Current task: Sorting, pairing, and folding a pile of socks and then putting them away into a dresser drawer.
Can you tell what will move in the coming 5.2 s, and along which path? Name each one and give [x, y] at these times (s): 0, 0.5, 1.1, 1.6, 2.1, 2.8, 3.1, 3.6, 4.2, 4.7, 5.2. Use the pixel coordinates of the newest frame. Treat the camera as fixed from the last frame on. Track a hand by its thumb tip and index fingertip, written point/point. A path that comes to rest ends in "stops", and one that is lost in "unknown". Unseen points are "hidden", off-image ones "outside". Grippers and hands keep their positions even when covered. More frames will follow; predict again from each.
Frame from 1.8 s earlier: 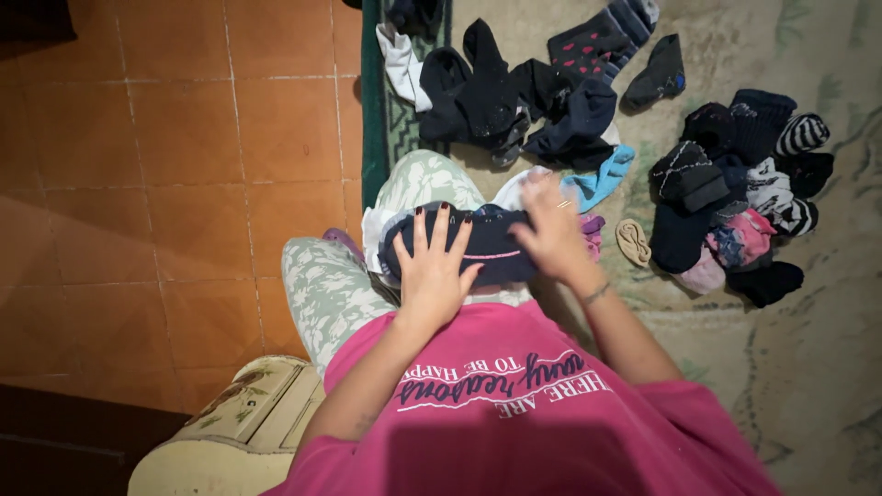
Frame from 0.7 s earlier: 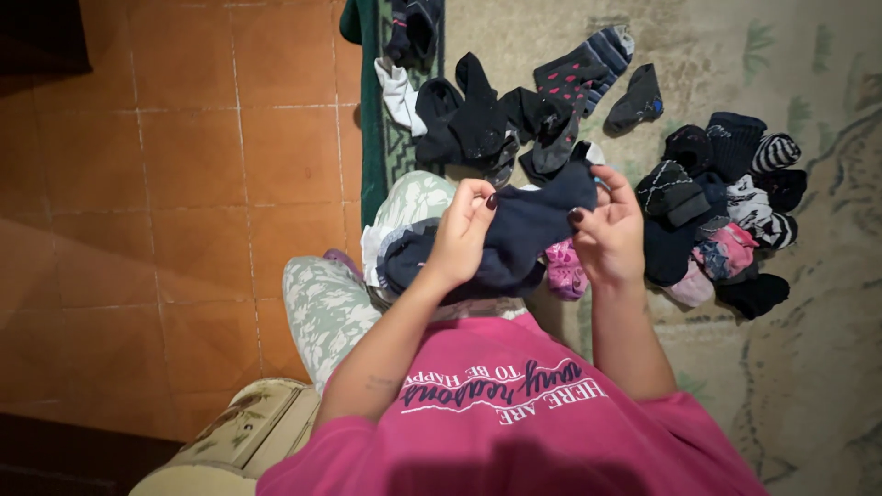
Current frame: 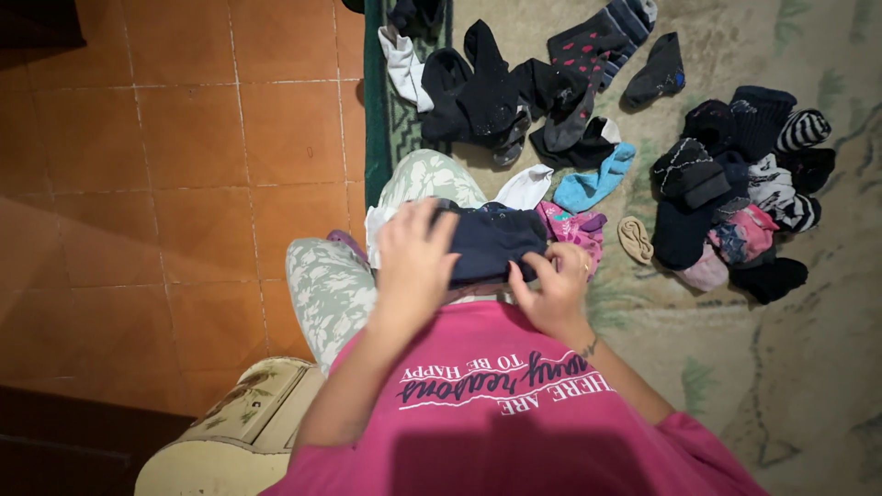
stack of flattened socks: [455, 254] [455, 254] [455, 254] [470, 249] [457, 208] [461, 246] [456, 258] stops
plain navy sock: [480, 245] [474, 245] [484, 247] [480, 242] [427, 174] [468, 243] hidden hidden hidden hidden hidden
black sock with white band: [584, 146] [584, 146] [597, 141] [657, 167] [627, 191] [629, 217] [478, 242] [470, 240] [448, 220] stops
pink patterned sock: [576, 231] [576, 231] [576, 231] [576, 231] [576, 231] [576, 231] [576, 231] [576, 231] [572, 228] [564, 252] [465, 259]
left hand: [457, 259]/[456, 215] [478, 267]/[470, 220] [481, 273]/[466, 223] [493, 267]/[512, 221] [440, 210]/[447, 204] [514, 285]/[514, 222] [436, 274]/[427, 223] [410, 242]/[405, 216] [489, 282]/[479, 231] [542, 259]/[566, 222] [424, 253]/[404, 222]
right hand: [514, 266]/[525, 255] [490, 275]/[503, 226] [549, 165]/[556, 149] [694, 176]/[695, 163] [677, 194]/[654, 161] [661, 235]/[658, 219] [430, 310]/[427, 273] [486, 283]/[480, 245] [559, 251]/[560, 228] [581, 264]/[583, 239] [521, 239]/[516, 210]

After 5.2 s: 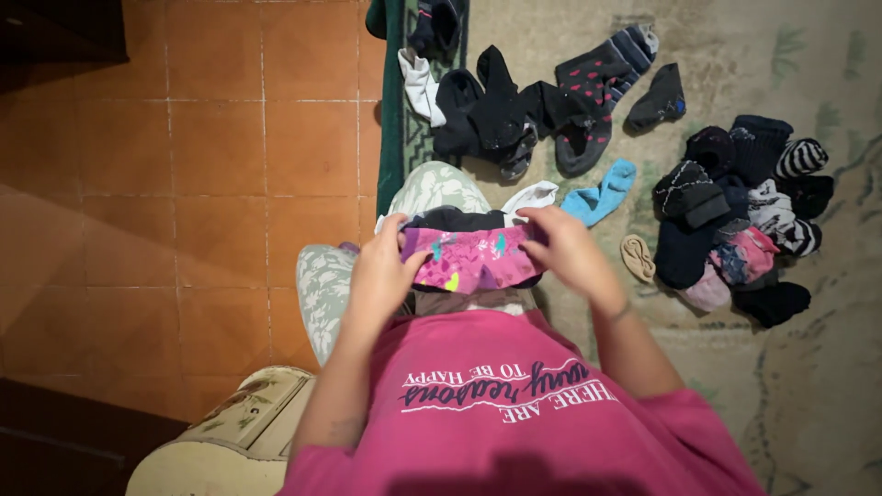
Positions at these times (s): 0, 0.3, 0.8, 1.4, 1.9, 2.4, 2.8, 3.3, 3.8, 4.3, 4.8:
stack of flattened socks: [466, 269] [466, 269] [466, 269] [466, 269] [466, 269] [466, 269] [466, 269] [466, 269] [466, 269] [485, 220] [478, 204]
black sock with white band: [455, 220] [455, 220] [455, 220] [455, 220] [455, 220] [455, 220] [455, 220] [455, 220] [455, 220] [509, 207] [491, 183]
pink patterned sock: [469, 259] [473, 255] [470, 265] [470, 265] [470, 265] [470, 265] [470, 265] [470, 265] [470, 265] [506, 185] [477, 167]
white sock: [420, 87] [420, 87] [420, 87] [426, 85] [503, 123] [455, 249] [439, 273] [432, 269] [442, 246] [477, 202] [471, 189]
left hand: [429, 253]/[413, 223] [480, 272]/[472, 230] [442, 193]/[432, 160] [428, 83]/[420, 73] [465, 108]/[476, 84] [416, 176]/[447, 168] [403, 255]/[407, 229] [390, 251]/[393, 229] [487, 281]/[495, 235] [474, 228]/[473, 208] [485, 223]/[469, 201]
right hand: [523, 246]/[519, 217] [479, 290]/[480, 244] [571, 221]/[571, 178] [546, 180]/[545, 156] [498, 172]/[508, 137] [516, 275]/[523, 268] [494, 289]/[475, 269] [513, 269]/[491, 256] [526, 266]/[520, 234] [522, 264]/[535, 224] [546, 193]/[548, 175]

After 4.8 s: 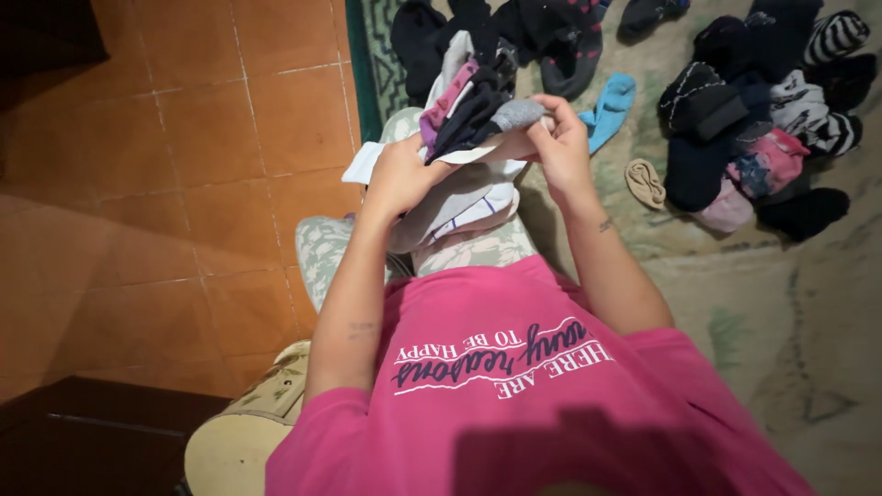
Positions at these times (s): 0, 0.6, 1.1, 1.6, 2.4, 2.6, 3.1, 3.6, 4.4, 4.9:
stack of flattened socks: [455, 145] [456, 198] stops
black sock with white band: [462, 117] [442, 158] [437, 158] [437, 158] [437, 158] hidden hidden hidden hidden hidden
pink patterned sock: [448, 103] [501, 180] hidden hidden hidden hidden hidden hidden hidden hidden
white sock: [420, 117] [435, 190] [454, 199] [500, 177] stops
black sock with white specks: [467, 31] [467, 31] [467, 31] [465, 26] [502, 108] [479, 142] [426, 145] [469, 150] stops
black sock: [428, 73] [428, 73] [428, 73] [428, 73] [444, 38] outside [507, 119] [573, 78] [622, 89] [575, 135]
left hand: [460, 162]/[443, 142] [477, 227]/[469, 177] [463, 246]/[448, 194] [462, 187]/[435, 129] [441, 23]/[448, 2] [448, 51]/[456, 35] [496, 183]/[508, 163] [467, 198]/[460, 155] [428, 140]/[426, 94] [545, 58]/[549, 53]
right hand: [528, 122]/[528, 101] [580, 162]/[577, 150] [481, 234]/[482, 192] [479, 81]/[464, 43] [505, 166]/[493, 139] [442, 233]/[425, 204] [534, 138]/[534, 112] [650, 84]/[628, 41] [682, 82]/[696, 53] [551, 150]/[547, 133]

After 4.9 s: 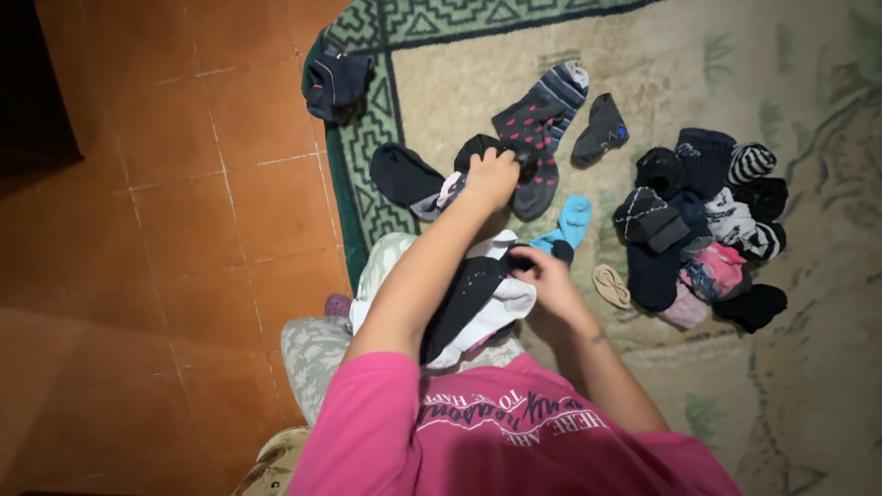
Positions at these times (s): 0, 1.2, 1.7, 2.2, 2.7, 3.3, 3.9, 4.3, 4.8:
black sock: [540, 256] [596, 231] [560, 268] [496, 320] [427, 328] [436, 331] [437, 319] stops
black sock: [489, 154] [515, 168] [539, 214] [469, 315] [416, 345] [426, 347] [422, 341] stops
gray dotted sock with pink trim: [452, 192] [452, 192] [452, 192] [452, 192] [452, 192] [452, 192] [452, 192] [483, 200] [505, 271]
left hand: [507, 179]/[510, 174] [509, 188]/[511, 170] [554, 243]/[551, 221] [430, 306]/[444, 270] [405, 350]/[392, 332] [450, 355]/[437, 314] [451, 312]/[438, 270] [422, 187]/[428, 172] [407, 171]/[403, 168]
right hand: [520, 267]/[516, 252] [609, 238]/[612, 231] [545, 281]/[554, 251] [543, 272]/[540, 270] [476, 327]/[462, 315] [471, 361]/[464, 329] [482, 235]/[484, 208] [492, 186]/[496, 176] [520, 287]/[503, 247]

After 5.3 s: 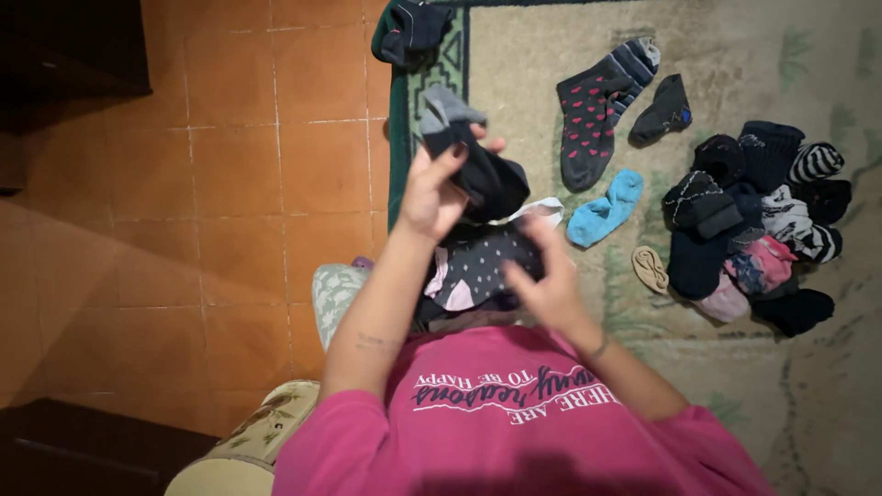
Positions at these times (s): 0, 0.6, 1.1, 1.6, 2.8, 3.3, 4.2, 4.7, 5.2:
gray dotted sock with pink trim: [482, 270] [523, 233] stops
long black sock with gray cuff: [473, 163] [463, 250] [424, 299] [426, 279] [493, 276] [555, 274] stops
light blue sock: [606, 211] [606, 211] [606, 211] [606, 211] [606, 213] [590, 201] [490, 279] [483, 272] [483, 272]
dark navy sock with thin lines: [413, 32] [413, 32] [413, 32] [413, 32] [413, 32] [413, 32] [413, 32] [415, 38] [492, 53]
left hand: [455, 146]/[470, 129] [380, 264]/[362, 239] [292, 302]/[296, 267] [295, 305]/[293, 269] [489, 273]/[469, 235] [585, 228]/[586, 160] [477, 304]/[476, 256] [428, 90]/[430, 84] [485, 38]/[500, 17]
right hand: [495, 282]/[505, 240] [580, 225]/[574, 213] [543, 329]/[528, 315] [546, 268]/[544, 253] [607, 221]/[606, 198] [605, 238]/[617, 221] [496, 322]/[484, 279] [582, 127]/[607, 97] [595, 109]/[607, 78]

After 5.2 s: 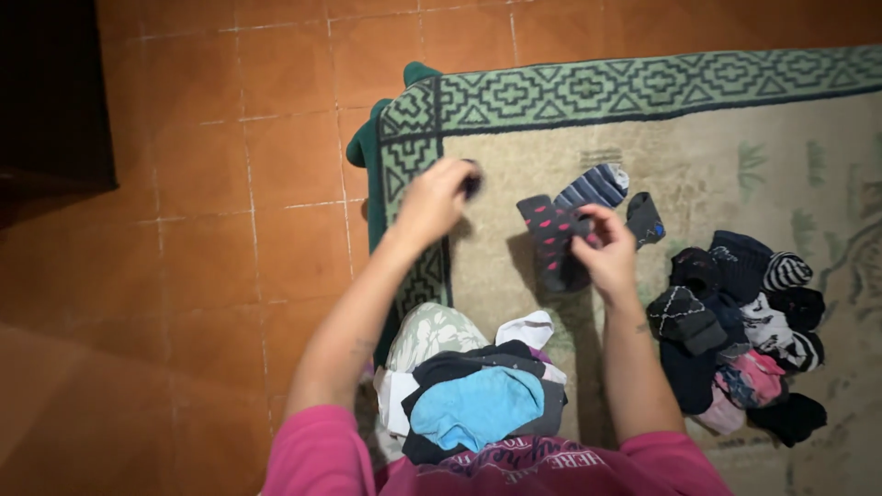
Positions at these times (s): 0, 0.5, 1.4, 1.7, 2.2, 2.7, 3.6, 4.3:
dark navy sock with thin lines: [466, 180] [469, 250] [447, 268] [442, 277] [444, 282] [447, 285] hidden hidden
gray sock with pink hearts: [557, 237] [510, 235] [498, 253] [495, 258] [471, 262] [518, 263] [527, 235] [527, 384]
blue striped sock: [593, 189] [593, 189] [590, 201] [590, 204] [514, 252] [486, 258] [493, 238] [473, 385]
small gray sock with blue diamonds: [644, 219] [644, 219] [644, 219] [644, 219] [644, 219] [643, 224] [483, 259] [465, 414]
left hand: [459, 190]/[473, 173] [464, 234]/[471, 225] [451, 254]/[454, 243] [445, 265]/[447, 254] [439, 258]/[446, 256] [450, 272]/[438, 255] [454, 269]/[438, 249] [415, 441]/[396, 410]
right hand: [572, 239]/[581, 210] [511, 272]/[498, 262] [554, 235]/[568, 210] [562, 240]/[565, 224] [493, 263]/[507, 242] [605, 252]/[624, 226] [527, 250]/[558, 220] [520, 405]/[527, 373]

